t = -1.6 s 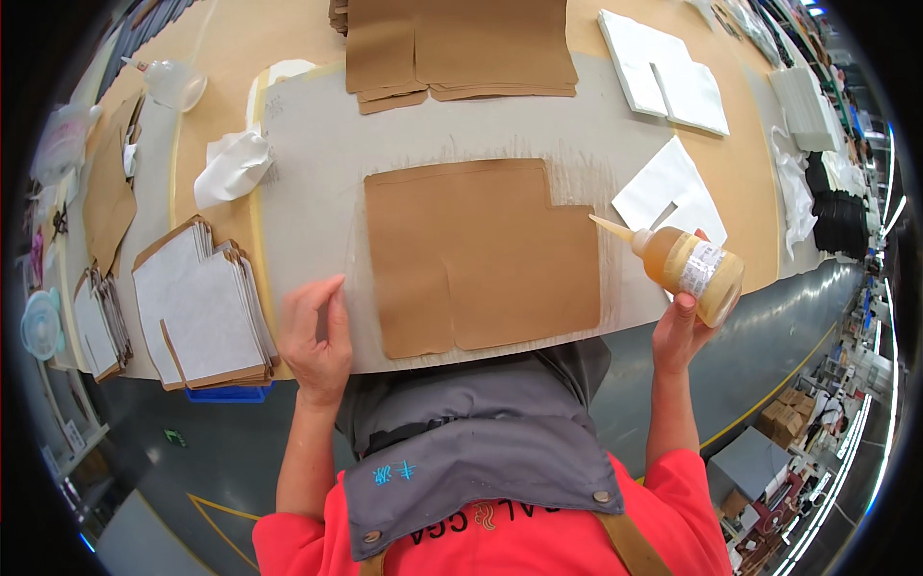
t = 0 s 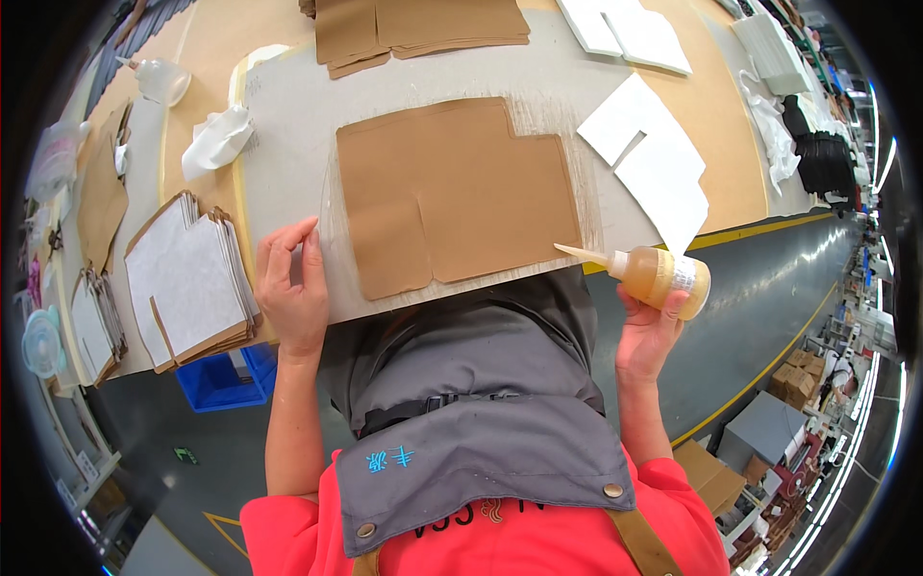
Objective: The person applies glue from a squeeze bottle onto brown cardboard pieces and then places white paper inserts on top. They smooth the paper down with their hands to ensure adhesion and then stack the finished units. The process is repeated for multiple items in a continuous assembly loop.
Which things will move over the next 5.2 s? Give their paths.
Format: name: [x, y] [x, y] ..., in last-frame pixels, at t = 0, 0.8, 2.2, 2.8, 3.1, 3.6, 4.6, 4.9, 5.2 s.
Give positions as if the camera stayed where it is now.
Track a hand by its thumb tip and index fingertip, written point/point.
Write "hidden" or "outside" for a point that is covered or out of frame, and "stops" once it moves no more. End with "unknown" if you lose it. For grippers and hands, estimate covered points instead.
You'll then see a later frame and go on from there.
amber glue squeeze bottle: [660, 278] [589, 271] [571, 200] [580, 274] [638, 251] [551, 161] [534, 243] [507, 217] [493, 85]
right hand: [686, 292]/[669, 263] [613, 293]/[603, 243] [566, 232]/[610, 155] [572, 332]/[619, 228] [653, 292]/[659, 210] [571, 175]/[559, 136] [546, 277]/[558, 191] [544, 228]/[512, 180] [518, 77]/[494, 68]

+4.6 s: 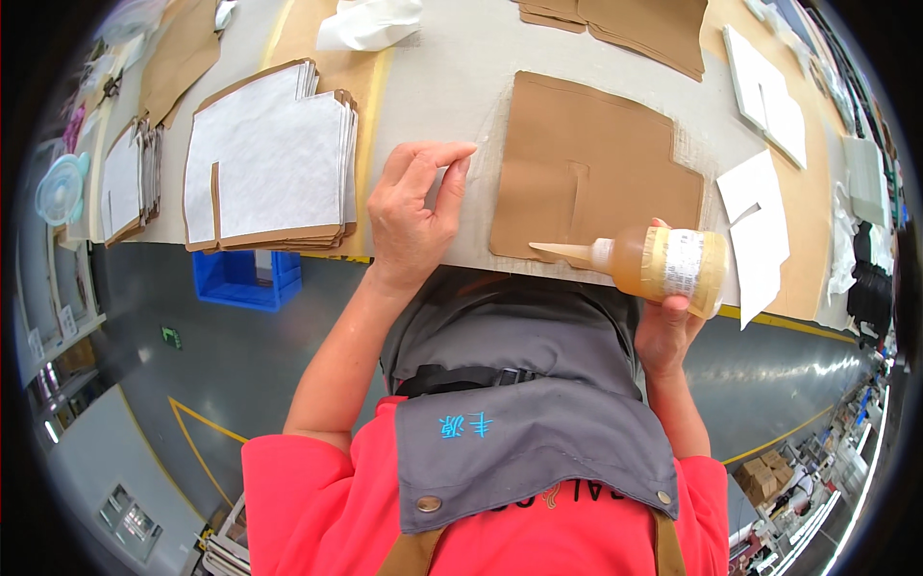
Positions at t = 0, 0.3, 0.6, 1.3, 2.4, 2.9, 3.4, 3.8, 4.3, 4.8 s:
amber glue squeeze bottle: [665, 265] [654, 232] [684, 112] [660, 139] [729, 213] [689, 216] [713, 199] [700, 243] [790, 253] [815, 256]
left hand: [459, 163]/[466, 149] [458, 162]/[464, 148] [460, 168]/[466, 154] [461, 166]/[467, 151] [456, 163]/[464, 148] [456, 163]/[462, 149] [453, 163]/[462, 149] [456, 162]/[462, 148] [431, 168]/[438, 150] [429, 165]/[438, 147]
right hand: [677, 301]/[692, 227] [693, 259]/[661, 199] [715, 121]/[685, 95] [687, 143]/[659, 120] [765, 233]/[731, 191] [724, 237]/[698, 191] [741, 216]/[716, 177] [726, 266]/[714, 210] [820, 265]/[790, 228] [784, 197]/[801, 189]

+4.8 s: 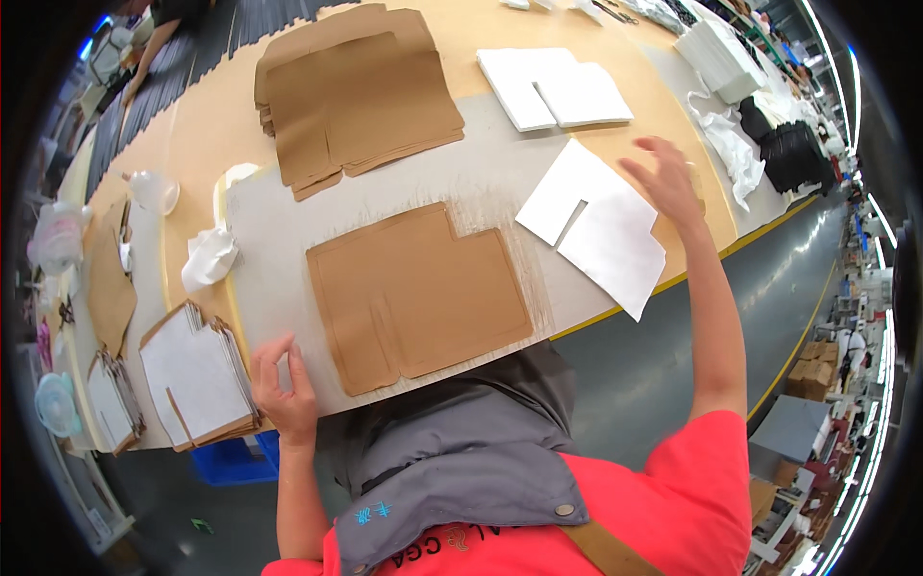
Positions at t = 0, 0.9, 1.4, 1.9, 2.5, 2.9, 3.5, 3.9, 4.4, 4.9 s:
white notched backing sheet: [598, 223] [637, 247] [628, 195] [420, 319] [415, 299] [418, 298] stops
left hand: [289, 349]/[286, 334] [621, 237]/[623, 222] [576, 202]/[601, 203] [341, 338]/[335, 302] [341, 304]/[343, 275] [345, 303]/[348, 276] [347, 309]/[337, 281] [347, 309]/[320, 265] [353, 310]/[345, 281] [359, 323]/[340, 289]
right hand: [623, 163]/[641, 138] [670, 218]/[680, 206] [662, 257]/[602, 195] [515, 315]/[508, 286] [502, 282]/[504, 250] unknown

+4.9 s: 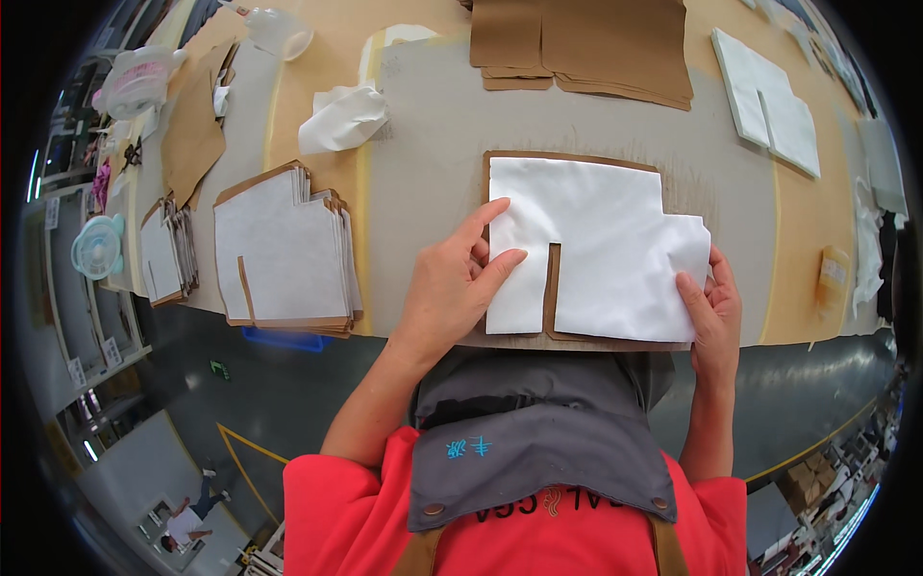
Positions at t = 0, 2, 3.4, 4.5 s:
left hand: [515, 255]/[504, 207] [644, 275]/[671, 254] [561, 220]/[564, 158] [511, 284]/[493, 207]
right hand: [682, 272]/[689, 240] [676, 285]/[708, 246] [545, 258]/[580, 175] unknown

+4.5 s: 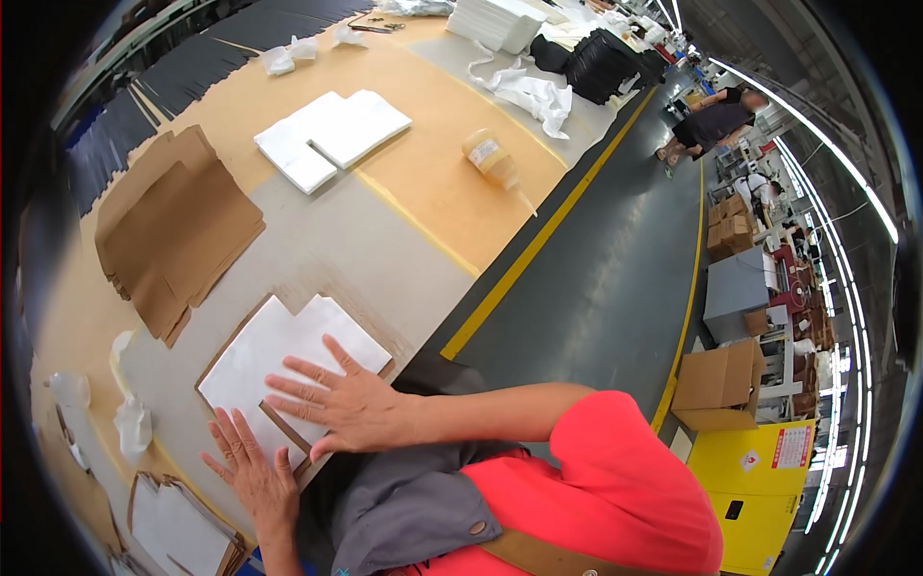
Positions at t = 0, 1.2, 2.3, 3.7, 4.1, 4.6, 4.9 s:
white notched backing sheet: [293, 374] [293, 374] [290, 383] [290, 380] [313, 412] [311, 413] [455, 409]
left hand: [282, 445]/[230, 413] [283, 431]/[229, 404] [242, 414]/[209, 394] [208, 413]/[222, 398] [206, 410]/[217, 392] [281, 351]/[283, 332] [285, 351]/[284, 331]

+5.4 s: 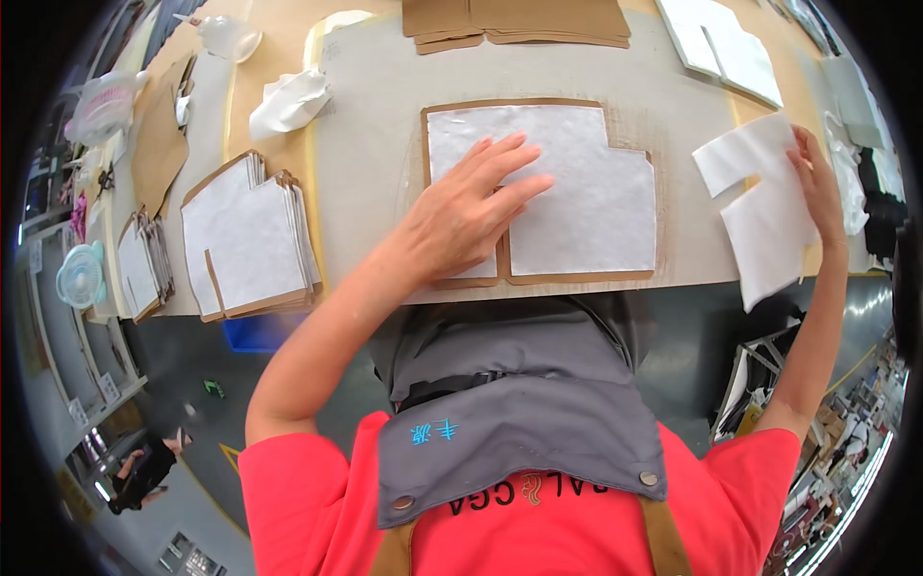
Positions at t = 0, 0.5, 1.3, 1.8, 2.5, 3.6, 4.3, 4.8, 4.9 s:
brown notched cardboard piece: [537, 193] [537, 193] [546, 186] [567, 169] [514, 155] [213, 260] stops
white notched backing sheet: [760, 204] [742, 218] stops
thin white paper insert: [539, 196] [539, 196] [545, 187] [563, 172] [496, 165] [211, 261] stops
left hand: [511, 202]/[549, 181] [453, 280]/[492, 268] [489, 134]/[471, 83] [402, 317]/[369, 297] [393, 299]/[359, 216] [202, 297]/[182, 294] [219, 291]/[203, 278] [333, 289]/[318, 273] [363, 299]/[356, 284]
right hand: [796, 152]/[792, 132] [568, 301]/[551, 267] [578, 123]/[589, 101] [608, 125]/[621, 112] [700, 138]/[686, 75] [101, 343]/[121, 279] [515, 485]/outside [488, 245]/[384, 364] [474, 260]/[381, 376]

